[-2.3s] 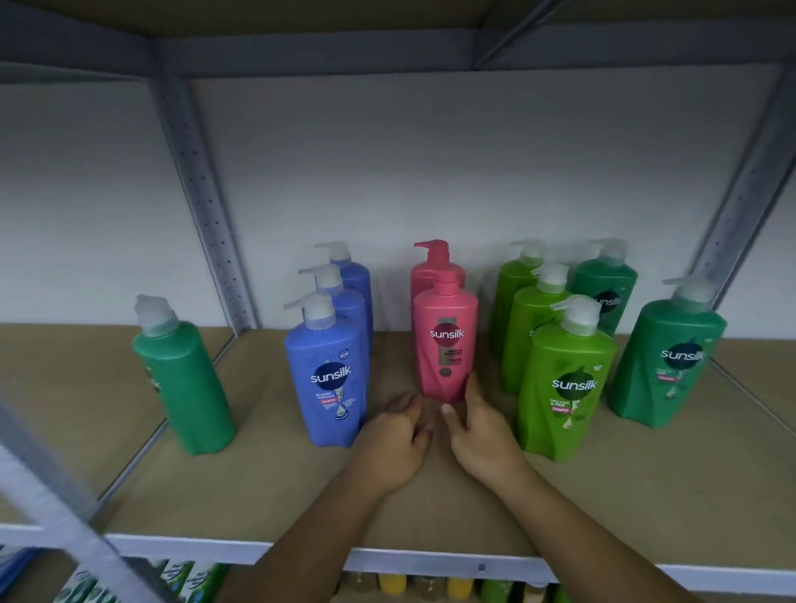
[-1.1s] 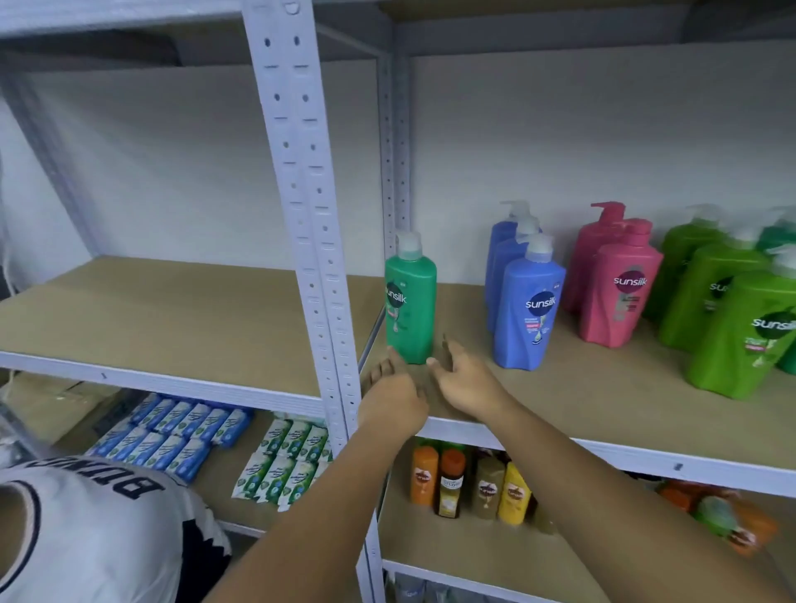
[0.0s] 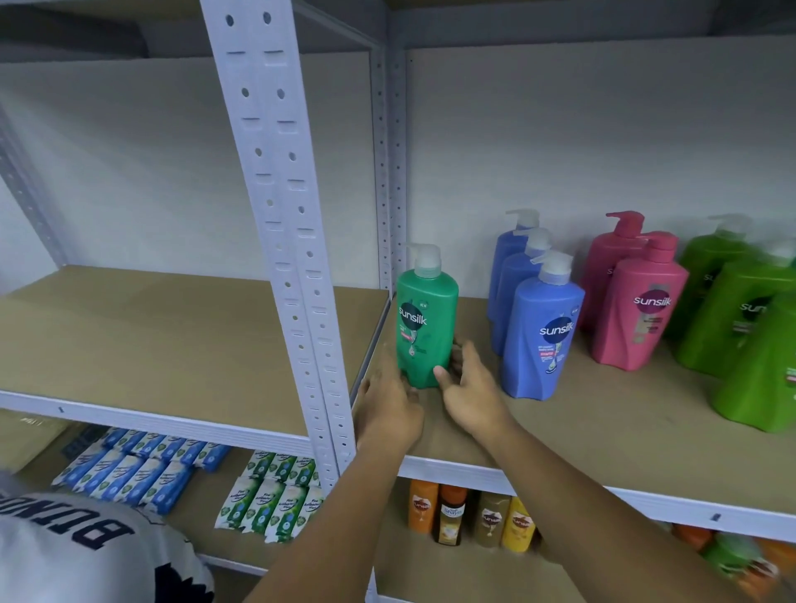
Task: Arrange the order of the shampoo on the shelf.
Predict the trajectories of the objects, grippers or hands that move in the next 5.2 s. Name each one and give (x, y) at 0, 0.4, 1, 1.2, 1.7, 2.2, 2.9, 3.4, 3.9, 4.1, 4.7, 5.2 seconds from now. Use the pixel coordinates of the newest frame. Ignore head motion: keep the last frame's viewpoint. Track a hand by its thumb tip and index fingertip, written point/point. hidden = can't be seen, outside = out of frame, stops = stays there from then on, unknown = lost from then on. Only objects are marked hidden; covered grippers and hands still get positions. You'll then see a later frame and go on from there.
teal Sunsilk pump bottle: (425, 324) (433, 328) (444, 332) (461, 351) (632, 404) outside outside outside outside outside outside outside
left hand: (409, 391)/(398, 352) (406, 401)/(404, 356) (407, 397)/(418, 356) (434, 405)/(433, 375) (605, 469)/(590, 429) outside/(784, 449) outside outside outside outside outside outside
right hand: (438, 371)/(445, 344) (434, 364)/(443, 342) (430, 376)/(455, 355) (449, 397)/(475, 371) (617, 458)/(644, 411) outside outside outside outside outside outside outside

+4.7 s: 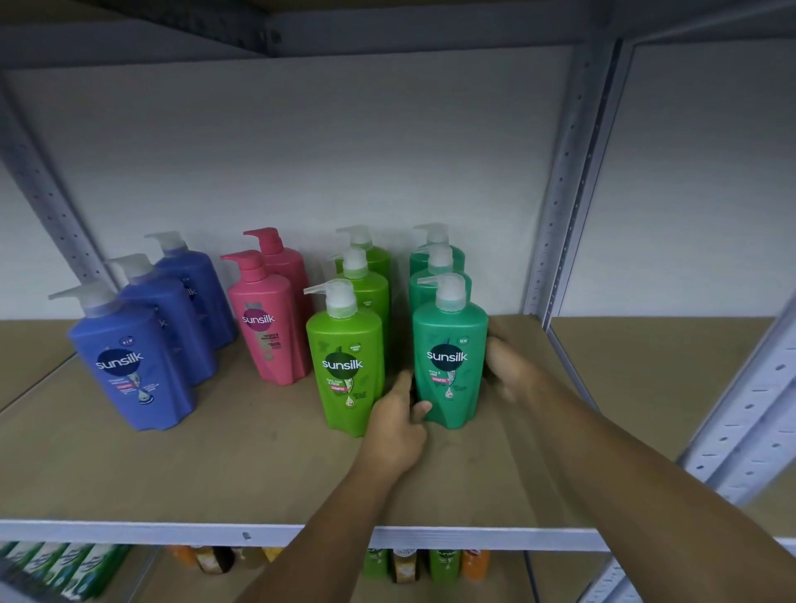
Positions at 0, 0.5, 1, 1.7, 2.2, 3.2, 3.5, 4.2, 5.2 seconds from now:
left hand: (423, 405)/(422, 374) (434, 411)/(425, 364) (427, 407)/(422, 366) (427, 418)/(413, 372) (369, 470)/(377, 442) (353, 425)/(332, 371) (297, 325)/(297, 302) (362, 279)/(366, 256) (349, 266)/(349, 262)
right hand: (457, 334)/(448, 329) (461, 391)/(464, 362) (462, 398)/(465, 361) (459, 409)/(458, 370) (417, 483)/(418, 438) (366, 418)/(375, 373) (430, 329)/(431, 303) (426, 261)/(427, 255) (424, 269)/(426, 253)

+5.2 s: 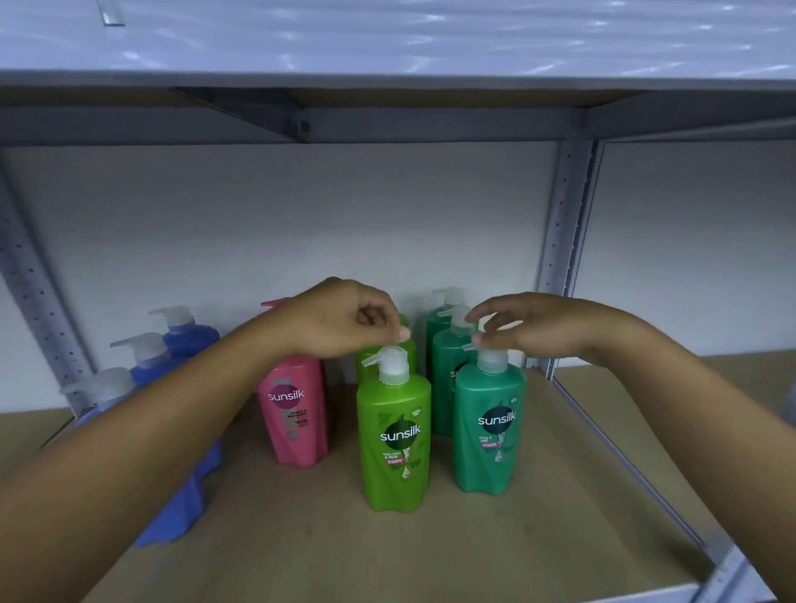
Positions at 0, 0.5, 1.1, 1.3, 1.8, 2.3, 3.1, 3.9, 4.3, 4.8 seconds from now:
blue Sunsilk pump bottle: (143, 472) (143, 472) (143, 472) (143, 472) (143, 472) (143, 472) (143, 472) (119, 469) (125, 468) (118, 465)
left hand: (410, 337)/(401, 332) (401, 409)/(410, 352) (401, 404)/(407, 335) (372, 389)/(371, 332) (193, 381)/(202, 338) (159, 358)/(170, 335) (151, 361)/(164, 345) (60, 413)/(80, 388) (93, 474)/(106, 399) (95, 464)/(105, 390)
right hand: (476, 335)/(468, 319) (474, 368)/(470, 352) (475, 367)/(466, 334) (461, 346)/(450, 315) (294, 363)/(287, 338) (261, 393)/(257, 323) (261, 383)/(255, 323) (124, 451)/(150, 382) (120, 447)/(124, 396) (97, 431)/(121, 386)

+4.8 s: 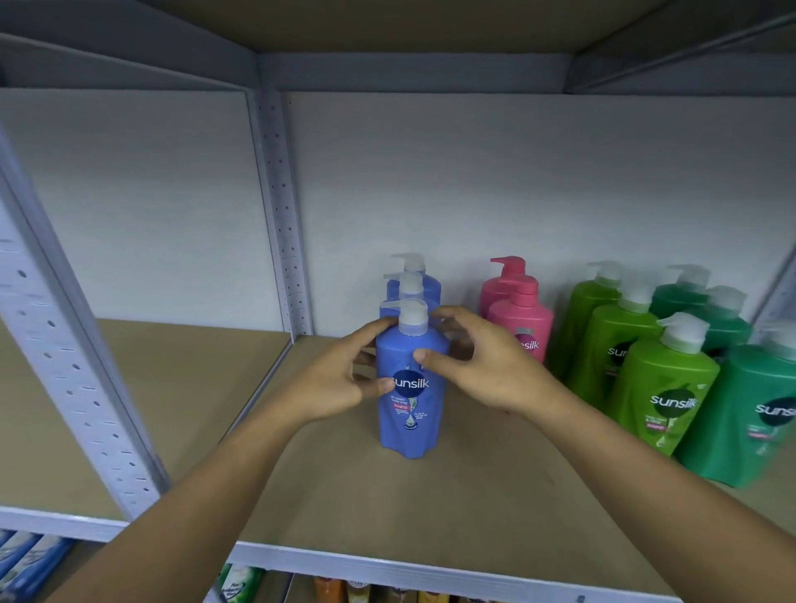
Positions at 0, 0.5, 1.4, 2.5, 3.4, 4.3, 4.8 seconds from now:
lime green Sunsilk pump bottle: (660, 395) (660, 395) (660, 395) (660, 395) (660, 395) (645, 400) (644, 399)
left hand: (397, 382)/(402, 319) (413, 380)/(401, 326) (411, 384)/(401, 329) (404, 422)/(394, 367) (555, 509)/(538, 488) (650, 464)/(612, 421) (651, 464)/(611, 433)
right hand: (417, 354)/(423, 318) (395, 306)/(397, 304) (386, 305)/(398, 306) (415, 388)/(425, 352) (628, 534)/(613, 495) (719, 491)/(712, 458) (750, 474)/(785, 449)

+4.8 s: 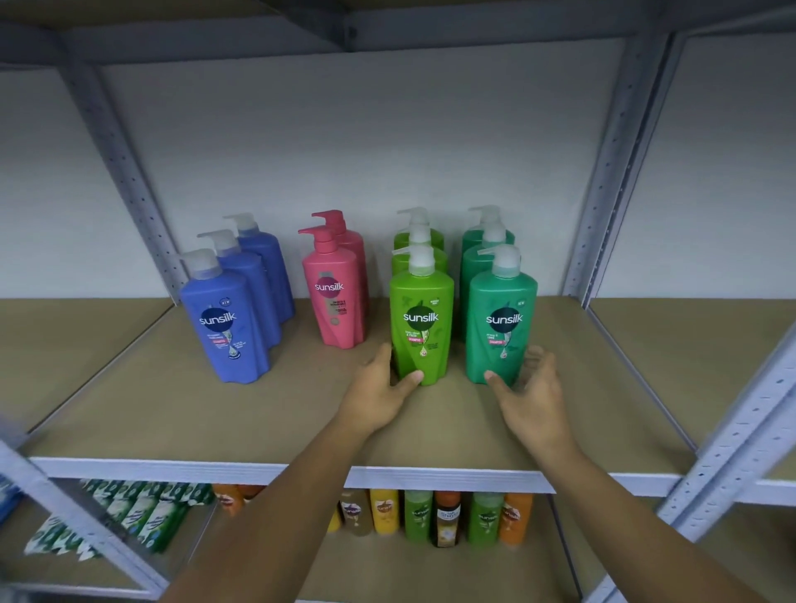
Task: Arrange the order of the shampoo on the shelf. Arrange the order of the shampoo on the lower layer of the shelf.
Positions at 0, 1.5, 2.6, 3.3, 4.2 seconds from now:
left hand: (421, 375)/(403, 355) (229, 371)/(215, 335) outside/(245, 560) outside outside
right hand: (488, 374)/(518, 352) (261, 403)/(294, 373) outside/(314, 551) outside outside

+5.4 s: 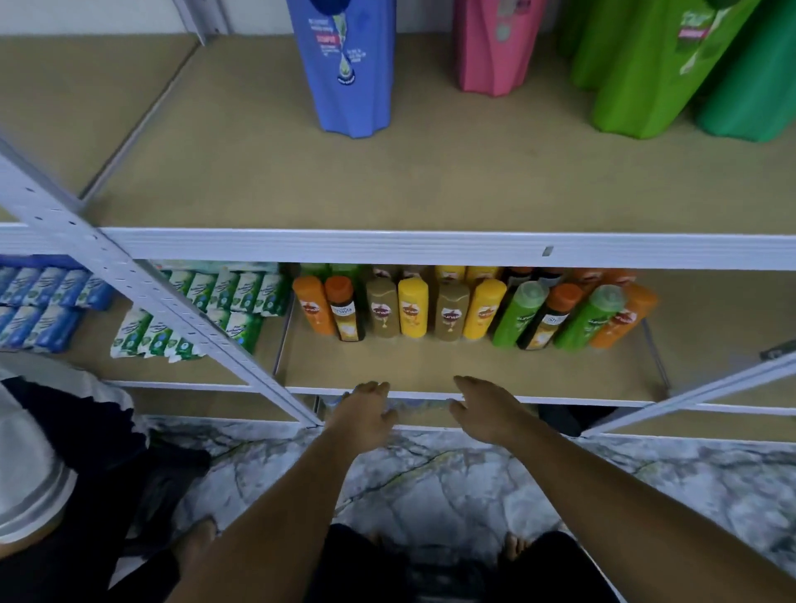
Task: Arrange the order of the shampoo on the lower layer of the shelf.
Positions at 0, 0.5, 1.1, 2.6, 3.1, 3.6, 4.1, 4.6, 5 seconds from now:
orange Sunsilk bottle: (315, 305) (315, 305) (315, 305) (314, 314) (313, 313) (361, 347) (388, 338) stops
black Safi Shayla bottle with orange cap: (345, 310) (345, 310) (345, 310) (341, 319) (344, 314) (394, 347) (419, 337) stops
left hand: (395, 404)/(385, 379) (392, 372)/(381, 358) (392, 374)/(383, 350) (332, 345)/(293, 319) (329, 338)/(313, 319) (375, 376)/(360, 347) (400, 364)/(385, 347) (424, 393)/(417, 397) (482, 387)/(480, 379)
right hand: (448, 398)/(457, 372) (411, 375)/(420, 357) (409, 381)/(412, 353) (343, 351)/(351, 327) (344, 341)/(352, 325) (392, 372)/(400, 353) (417, 365)/(425, 346) (471, 393)/(476, 381) (503, 378)/(506, 370)

